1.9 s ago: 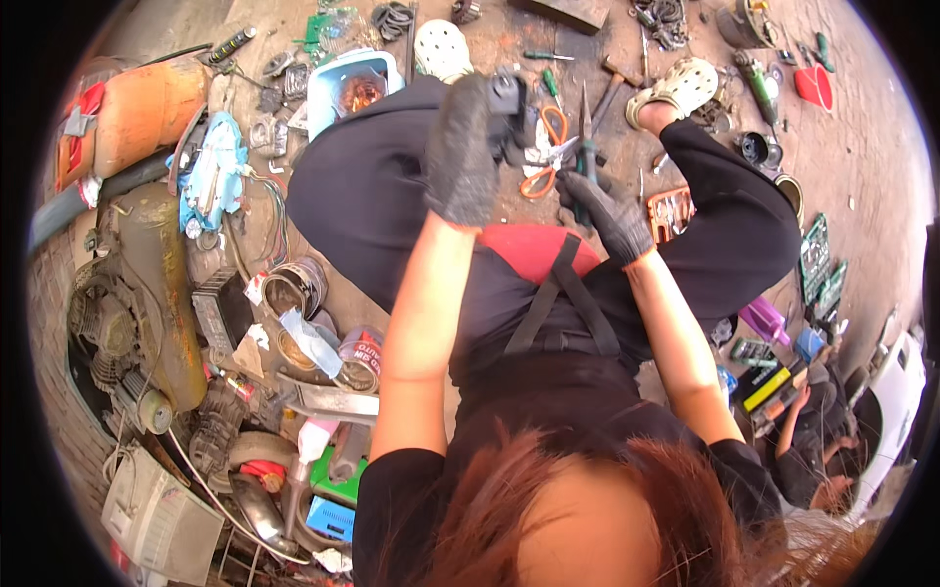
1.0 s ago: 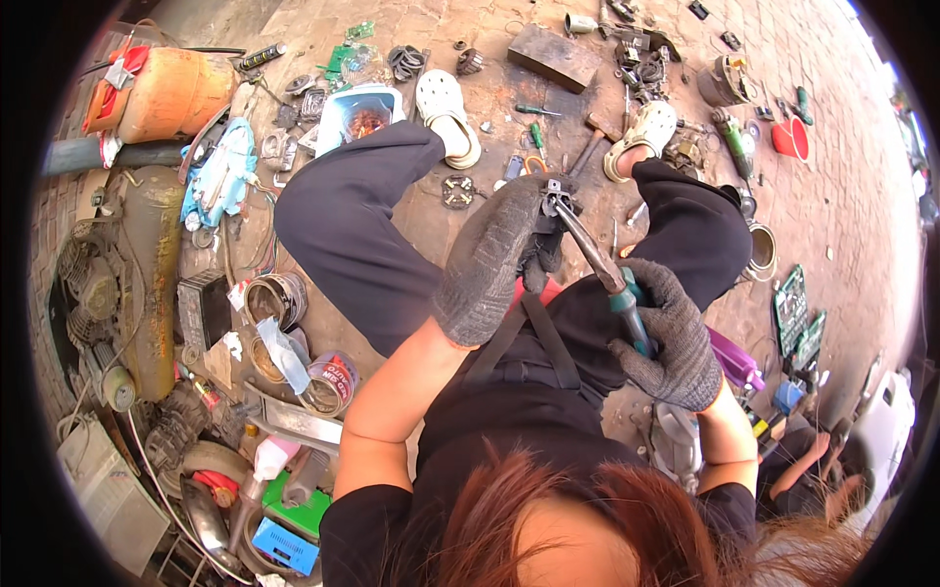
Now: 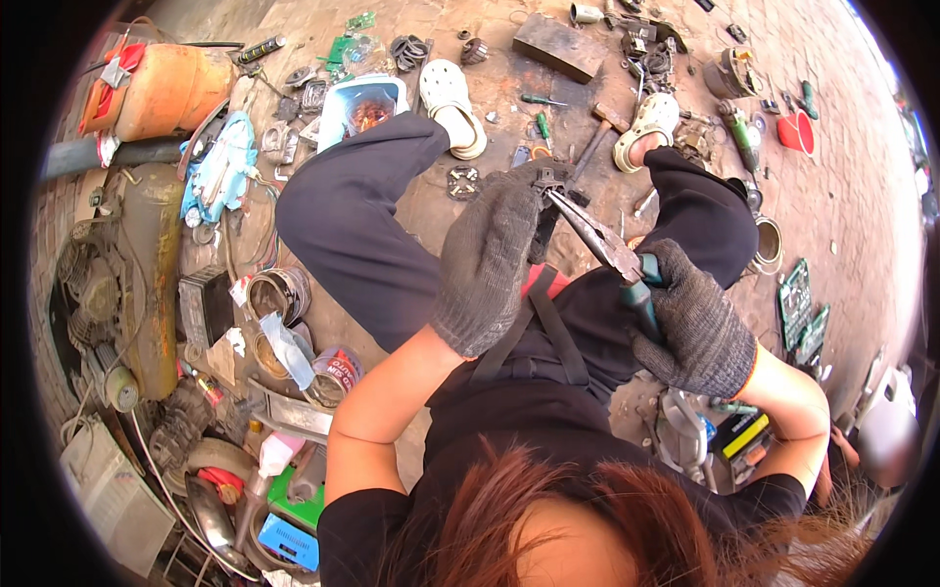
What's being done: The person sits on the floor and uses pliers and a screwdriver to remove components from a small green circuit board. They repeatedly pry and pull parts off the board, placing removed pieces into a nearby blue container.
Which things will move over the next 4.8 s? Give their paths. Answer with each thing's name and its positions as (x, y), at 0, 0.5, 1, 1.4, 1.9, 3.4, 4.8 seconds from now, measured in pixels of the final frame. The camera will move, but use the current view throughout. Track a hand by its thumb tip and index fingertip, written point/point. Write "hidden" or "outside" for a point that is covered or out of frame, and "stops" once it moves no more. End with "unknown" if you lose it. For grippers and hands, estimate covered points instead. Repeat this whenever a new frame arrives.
long-nose pliers with teal handles: (624, 264) (624, 251) (610, 239) (624, 248) (631, 245) (609, 246) (640, 289)
black plastic housing with connector: (546, 205) (557, 171) (543, 187) (565, 193) (559, 164) (539, 202) (554, 217)
left hand: (523, 195)/(545, 175) (549, 183)/(555, 155) (525, 176)/(546, 161) (541, 182)/(557, 165) (545, 170)/(555, 140) (527, 209)/(530, 184) (501, 209)/(564, 176)
right hand: (643, 339)/(643, 305) (633, 339)/(636, 306) (613, 297)/(633, 270) (635, 307)/(645, 280) (633, 311)/(643, 277) (624, 288)/(633, 259) (651, 351)/(644, 323)

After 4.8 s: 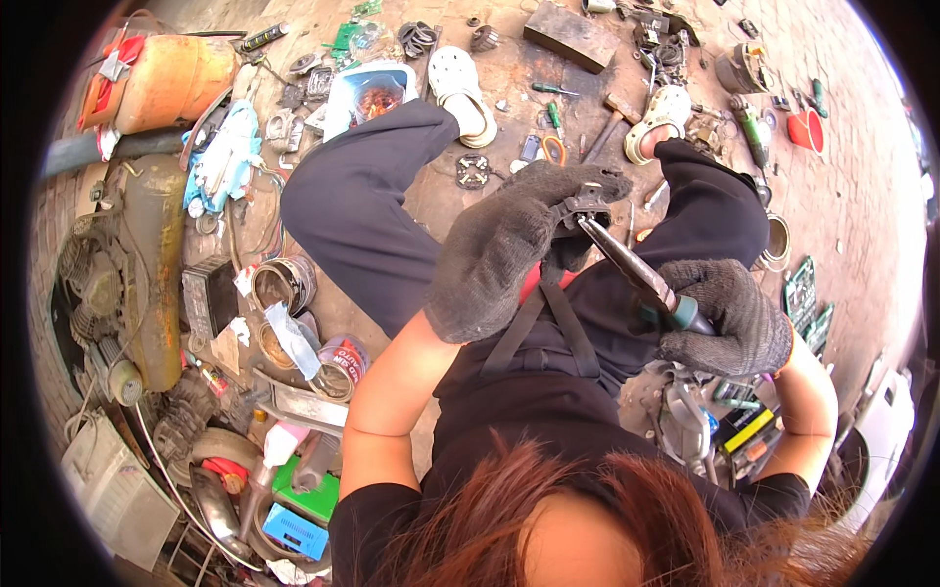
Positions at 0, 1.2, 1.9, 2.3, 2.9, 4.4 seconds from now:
long-nose pliers with teal handles: (656, 289) (646, 244) (652, 253) (651, 227) (485, 49) (537, 105)
black plastic housing with connector: (579, 217) (574, 175) (580, 177) (581, 185) (294, 145) (284, 145)
left hand: (528, 210)/(586, 173) (556, 171)/(574, 158) (565, 174)/(586, 158) (565, 156)/(594, 155) (252, 162)/(286, 111) (261, 162)/(282, 124)
right hand: (666, 352)/(659, 323) (658, 296)/(637, 278) (655, 303)/(655, 305) (656, 261)/(664, 234) (476, 67)/(506, 71) (519, 113)/(518, 130)

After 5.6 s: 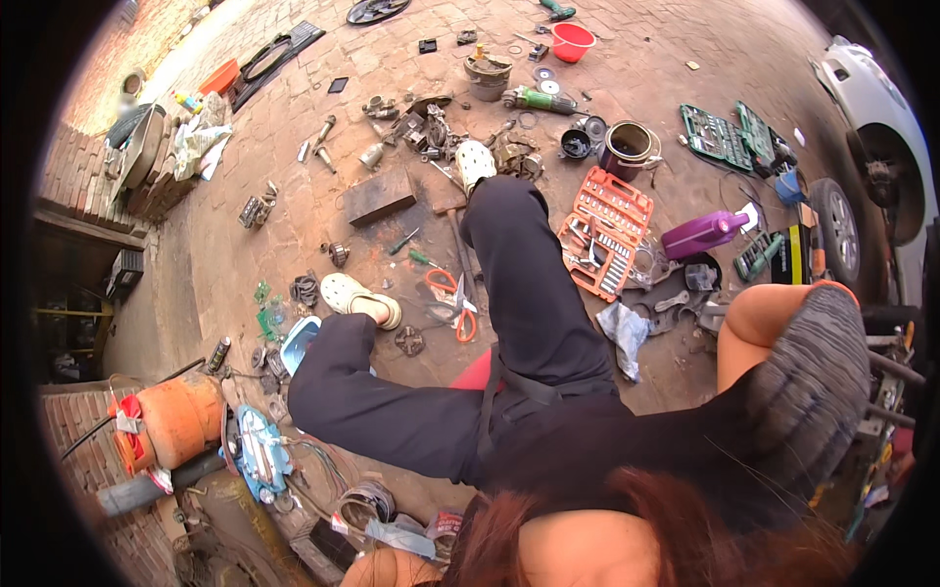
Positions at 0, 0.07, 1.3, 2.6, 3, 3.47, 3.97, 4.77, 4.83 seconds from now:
flat black plastic cover: hidden hidden hidden hidden hidden (359, 281) (357, 272) (291, 258) (298, 256)
left hand: outside outside (280, 245)/(287, 236) (314, 214)/(319, 206) (307, 235)/(307, 233) (296, 270)/(295, 264) (312, 280)/(309, 270) (364, 274)/(353, 249) (367, 268)/(355, 244)
right hand: (784, 469)/(755, 476) (794, 490)/(764, 498) (573, 168)/(577, 162) (417, 129)/(419, 128) (458, 267)/(459, 260) (467, 338)/(473, 336) (436, 301)/(434, 292) (394, 247)/(386, 234) (396, 245)/(388, 232)

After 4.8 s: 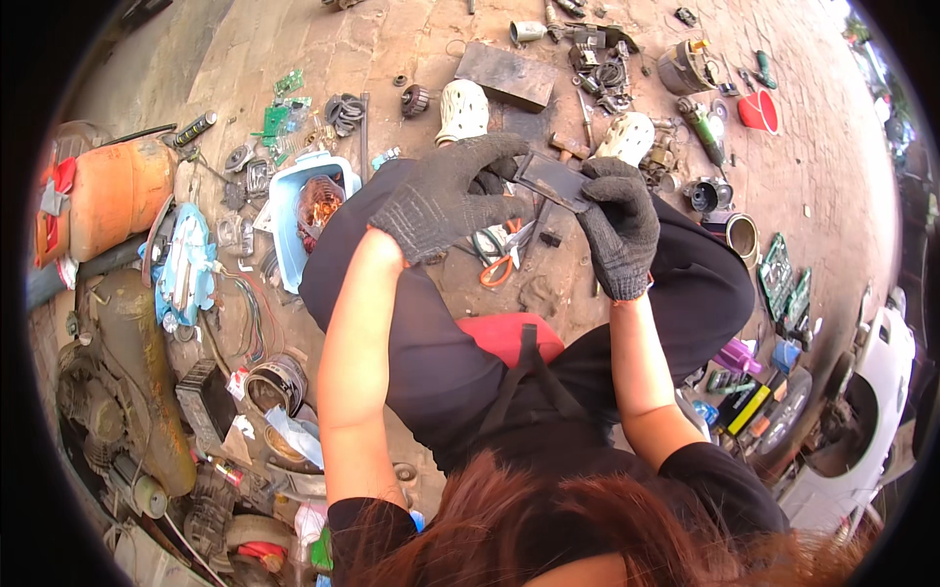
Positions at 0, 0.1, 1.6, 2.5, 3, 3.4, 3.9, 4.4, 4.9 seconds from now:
flat black plastic cover: (555, 181) (574, 194) hidden hidden hidden hidden hidden hidden hidden
left hand: (519, 204)/(518, 152) (530, 201)/(529, 152) (398, 182)/(394, 153) (344, 186)/(347, 164) (351, 197)/(349, 176) (372, 196)/(371, 164) (389, 195)/(383, 158) (718, 230)/(708, 214) (399, 162)/(388, 153)
right hand: (578, 204)/(590, 187) (589, 210)/(600, 193) (577, 203)/(570, 201) (510, 249)/(519, 230) (518, 265)/(533, 263) (529, 281)/(536, 284) (521, 267)/(541, 272) (529, 231)/(540, 237) (522, 220)/(525, 225)

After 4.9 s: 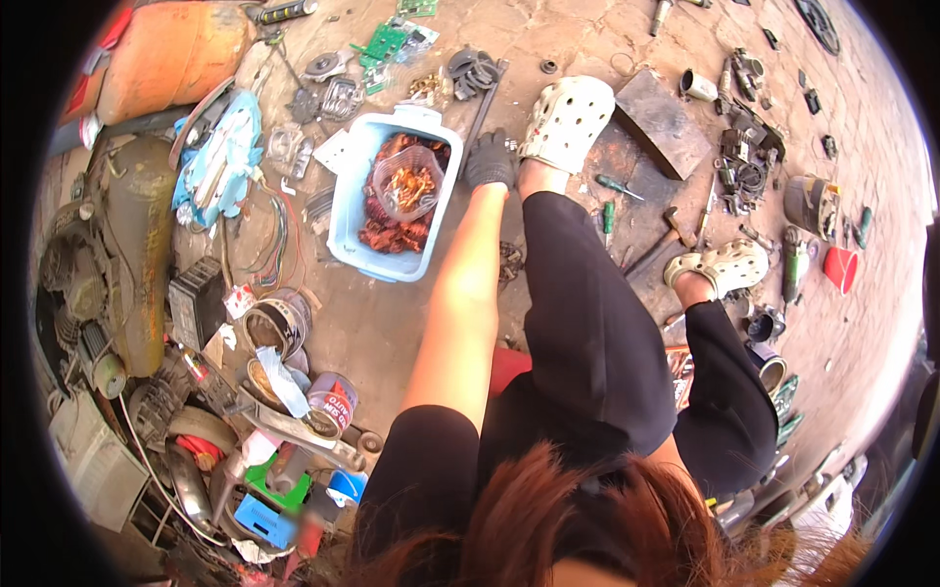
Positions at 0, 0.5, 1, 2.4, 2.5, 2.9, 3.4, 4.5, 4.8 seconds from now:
long-nose pliers with teal handles: (558, 268) (558, 268) (558, 268) (558, 268) (558, 268) (558, 268) (543, 256) (604, 478) (589, 495)
small green circuit board with relay and pins: (508, 145) (517, 144) (619, 412) (600, 446) (576, 408) (478, 301) (488, 294) (585, 347) (587, 366)
left hand: (508, 151)/(499, 134) (496, 155)/(513, 133) (606, 555)/(594, 544) (625, 548)/(641, 495) (613, 503)/(628, 436) (507, 308)/(543, 298) (497, 297)/(516, 273) (565, 436)/(599, 374) (568, 482)/(597, 428)
right hand: (599, 268)/(598, 272) (705, 208)/(700, 204) (614, 564)/(664, 523) (639, 533)/(655, 508) (616, 489)/(626, 462) (599, 322)/(600, 312) (549, 285)/(560, 278) (588, 539)/(590, 531) (573, 558)/(565, 545)

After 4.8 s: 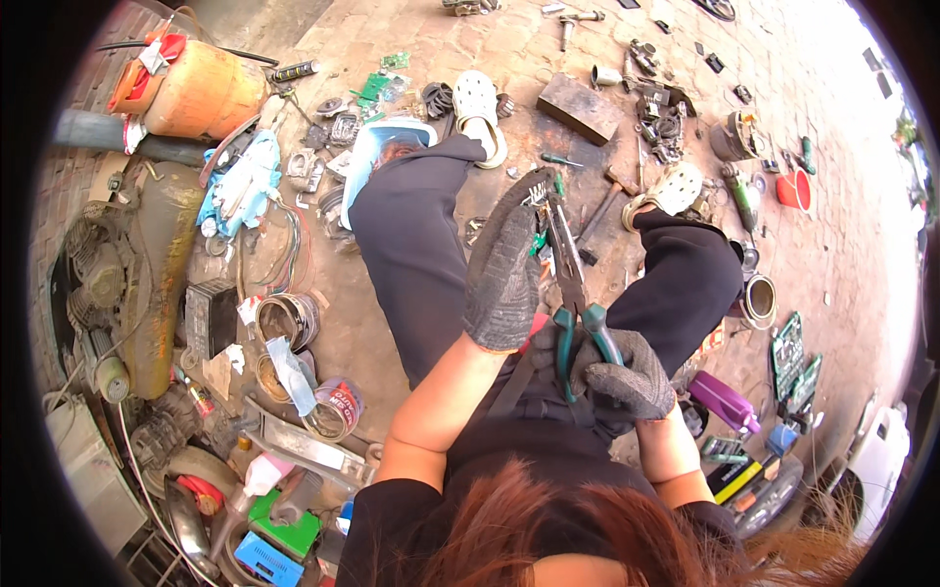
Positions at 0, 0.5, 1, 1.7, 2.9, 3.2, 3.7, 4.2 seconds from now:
long-nose pliers with teal handles: (574, 296) (635, 361) (665, 335) (617, 302) (644, 241) (644, 263) (638, 276) (639, 266)
small green circuit board with relay and pins: (539, 214) (523, 226) (523, 231) (548, 214) (564, 208) (579, 214) (555, 225) (556, 232)
left hand: (527, 219)/(537, 189) (539, 243)/(534, 192) (543, 245)/(536, 192) (571, 223)/(556, 184) (571, 234)/(570, 209) (577, 229)/(599, 212) (570, 246)/(573, 206) (569, 254)/(576, 207)
right hand: (588, 377)/(579, 384) (609, 400)/(585, 410) (628, 390)/(598, 412) (580, 365)/(568, 362) (628, 364)/(600, 358) (616, 376)/(593, 361) (604, 387)/(605, 379) (621, 384)/(615, 382)

